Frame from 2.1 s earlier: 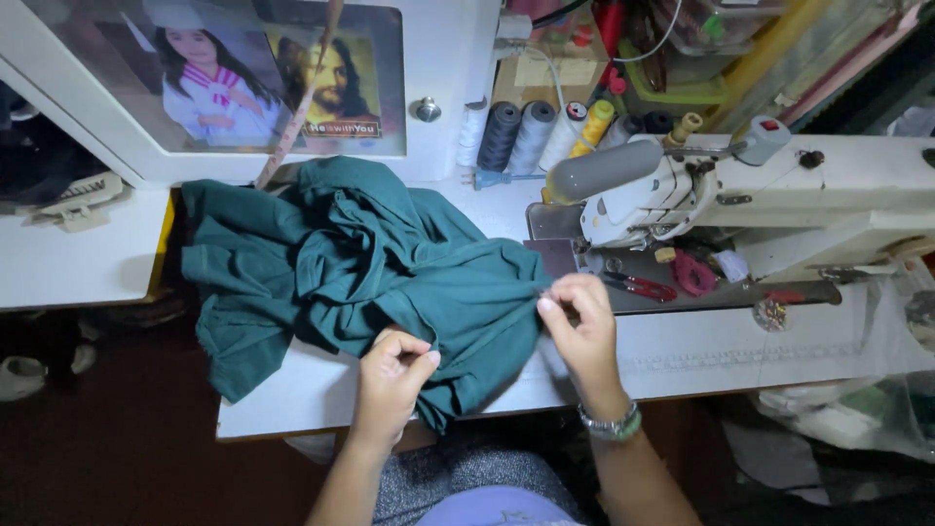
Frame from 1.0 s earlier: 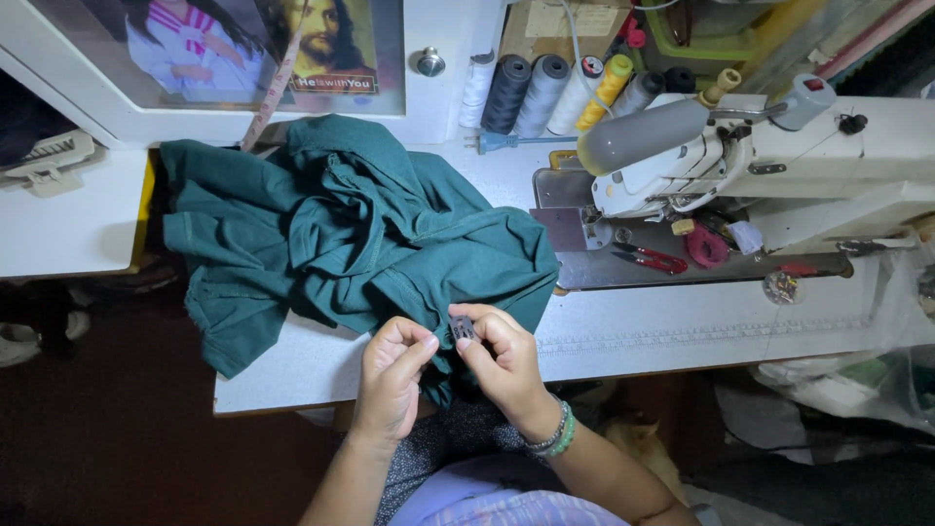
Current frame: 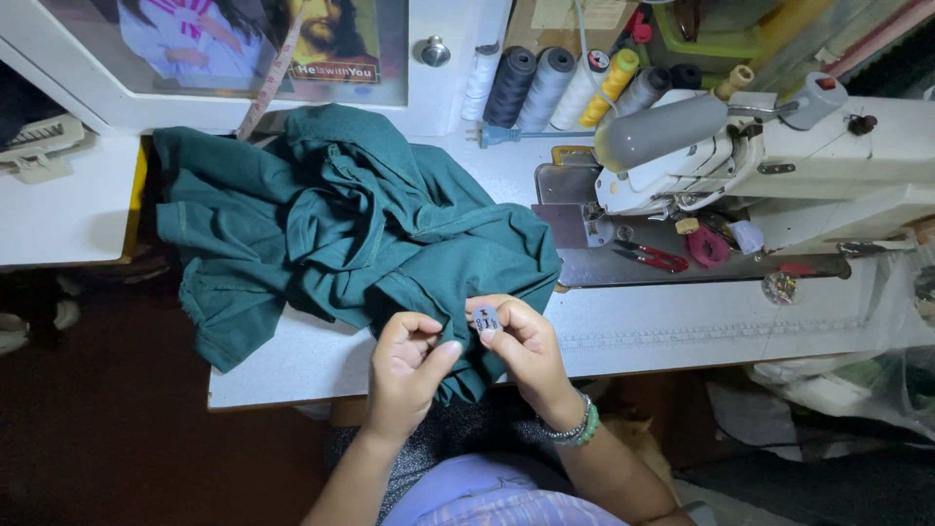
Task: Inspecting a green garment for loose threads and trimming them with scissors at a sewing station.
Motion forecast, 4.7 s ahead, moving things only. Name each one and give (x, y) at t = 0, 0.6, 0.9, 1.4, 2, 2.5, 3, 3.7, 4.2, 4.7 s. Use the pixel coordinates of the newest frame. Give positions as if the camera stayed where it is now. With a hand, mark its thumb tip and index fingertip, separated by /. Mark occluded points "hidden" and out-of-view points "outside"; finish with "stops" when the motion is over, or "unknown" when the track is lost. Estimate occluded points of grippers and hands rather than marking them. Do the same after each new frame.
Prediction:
razor blade: (485, 319) (471, 336) (463, 333) (479, 327) (482, 362) (476, 346) (477, 349) (477, 346) (506, 344) (485, 348)
left hand: (453, 345)/(439, 332) (441, 347)/(432, 347) (438, 348)/(433, 346) (435, 345)/(430, 343) (455, 352)/(447, 356) (450, 355)/(446, 359) (450, 356)/(443, 361) (448, 362)/(443, 365) (469, 349)/(461, 349) (460, 360)/(453, 361)
right hand: (485, 331)/(494, 343) (469, 343)/(483, 359) (463, 342)/(477, 355) (476, 339)/(496, 352) (482, 367)/(497, 380) (480, 354)/(494, 372) (479, 351)/(489, 370) (480, 354)/(499, 370) (503, 355)/(521, 374) (489, 357)/(506, 374)

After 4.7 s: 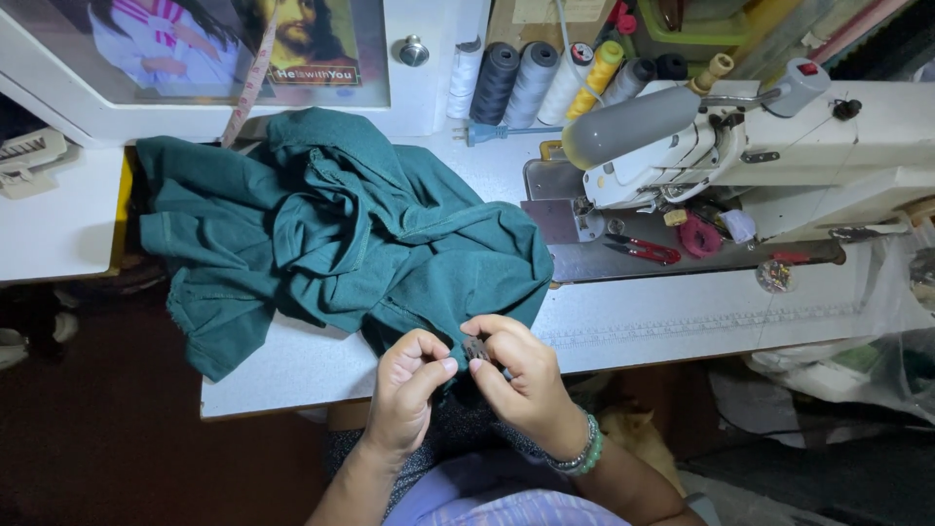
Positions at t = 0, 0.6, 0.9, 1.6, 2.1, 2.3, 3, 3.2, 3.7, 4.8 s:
green garment: (346, 240) (346, 240) (347, 240) (347, 238) (354, 243) (348, 247) (361, 251) (356, 255) (360, 264) (351, 261)
razor blade: (475, 349) (474, 352) (476, 349) (471, 344) (522, 303) (515, 281) (450, 400) (455, 397) (475, 379) (484, 366)
left hand: (451, 362)/(445, 364) (445, 364)/(437, 365) (444, 369)/(438, 370) (447, 368)/(442, 372) (402, 334)/(402, 331) (352, 264)/(354, 272) (398, 302)/(350, 286) (376, 315)/(336, 298) (446, 358)/(411, 366) (403, 334)/(390, 355)
right hand: (479, 358)/(496, 375) (479, 360)/(490, 376) (479, 359)/(498, 378) (474, 356)/(494, 372) (520, 319)/(541, 334) (510, 294)/(520, 309) (452, 410)/(468, 403) (452, 411)/(469, 402) (474, 392)/(486, 392) (481, 373)/(485, 380)

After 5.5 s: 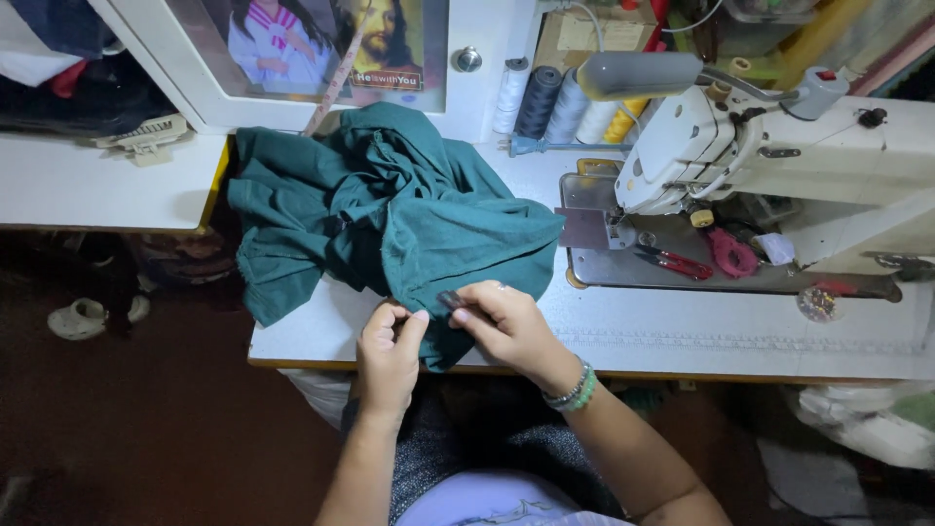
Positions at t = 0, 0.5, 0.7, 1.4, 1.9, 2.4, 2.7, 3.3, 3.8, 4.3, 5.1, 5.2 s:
razor blade: (451, 301) (443, 300) (439, 304) (439, 309) (433, 306) (433, 305) (431, 308) (574, 292) (608, 308) stops
large pink-handled scissors: (717, 235) (717, 235) (717, 235) (717, 235) (717, 235) (717, 235) (717, 235) (717, 235) (719, 224) (714, 222) (744, 279) (746, 309)
left hand: (421, 313)/(417, 322) (429, 313)/(421, 319) (431, 312)/(426, 319) (426, 317)/(427, 311) (427, 314)/(427, 300) (422, 317)/(422, 301) (425, 321)/(426, 306) (365, 321)/(376, 320) (399, 286)/(401, 280) (468, 366)/(448, 301) (416, 321)/(364, 264) (410, 323)/(362, 277)
right hand: (454, 311)/(454, 303) (443, 304)/(451, 306) (442, 309)/(450, 313) (442, 312)/(451, 321) (433, 312)/(443, 320) (438, 313)/(449, 323) (434, 315)/(443, 327) (577, 299)/(575, 294) (730, 267)/(720, 256) (728, 248)/(733, 249) (776, 337)/(789, 334) (786, 379)/(797, 373)

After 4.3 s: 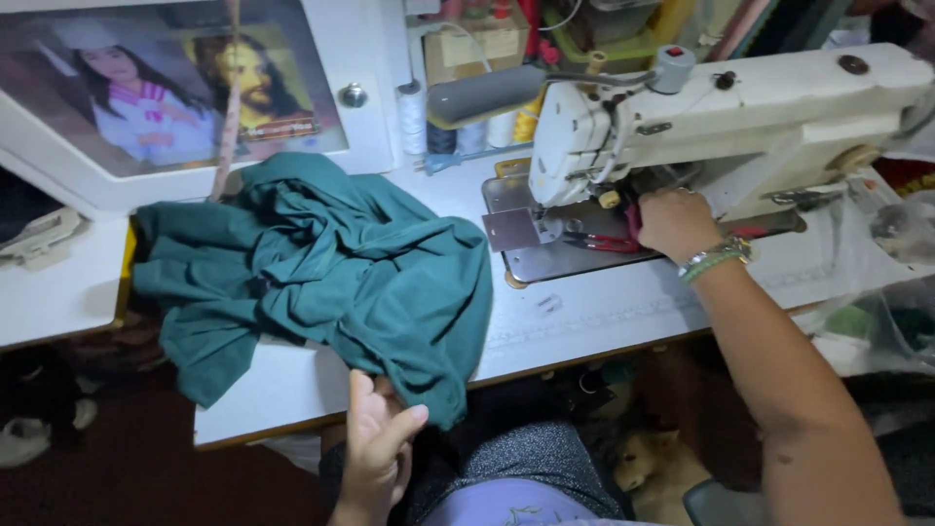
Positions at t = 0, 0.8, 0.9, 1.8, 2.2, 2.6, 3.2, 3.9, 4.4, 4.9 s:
large pink-handled scissors: (628, 200) (662, 250) (671, 276) (588, 426) (585, 410) (570, 387) (565, 393) (572, 415) (567, 448) (540, 458)
left hand: (416, 402)/(387, 341) (355, 371)/(289, 327) (350, 374)/(290, 340) (400, 374)/(377, 326) (403, 405)/(418, 307) (417, 405)/(457, 310) (426, 406)/(466, 314) (449, 410)/(435, 410) (439, 399)/(433, 380) (419, 407)/(405, 376)
right hand: (646, 221)/(651, 220) (702, 296)/(714, 290) (721, 332)/(730, 323) (606, 478)/(634, 456) (620, 463)/(629, 427) (614, 432)/(628, 399) (603, 445)/(631, 410) (604, 466)/(626, 445) (593, 502)/(626, 480) (570, 513)/(584, 488)

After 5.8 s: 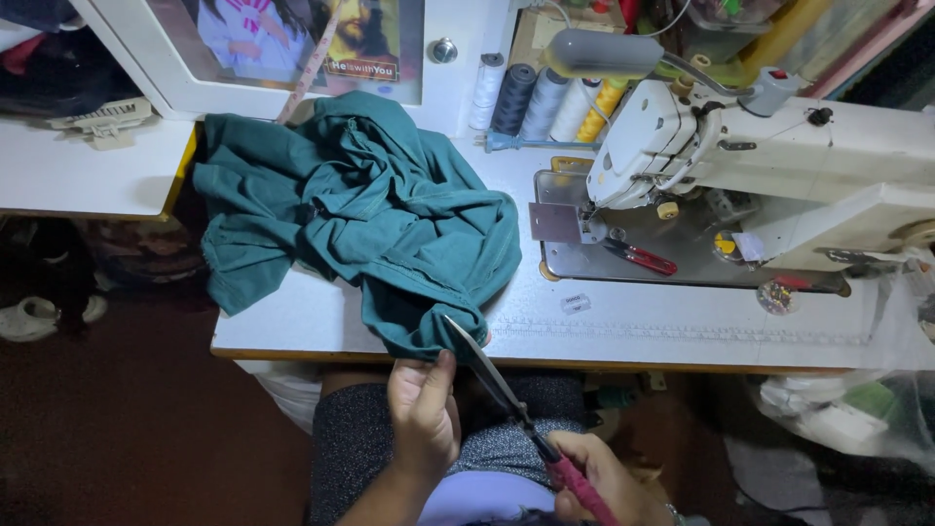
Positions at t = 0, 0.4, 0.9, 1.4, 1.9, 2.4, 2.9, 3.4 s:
right hand: (546, 497)/(536, 487) (550, 496)/(561, 490) (544, 499)/(536, 491) (534, 494)/(532, 483) (550, 496)/(553, 492) (549, 492)/(547, 485) (545, 493)/(557, 487) (544, 492)/(557, 485)

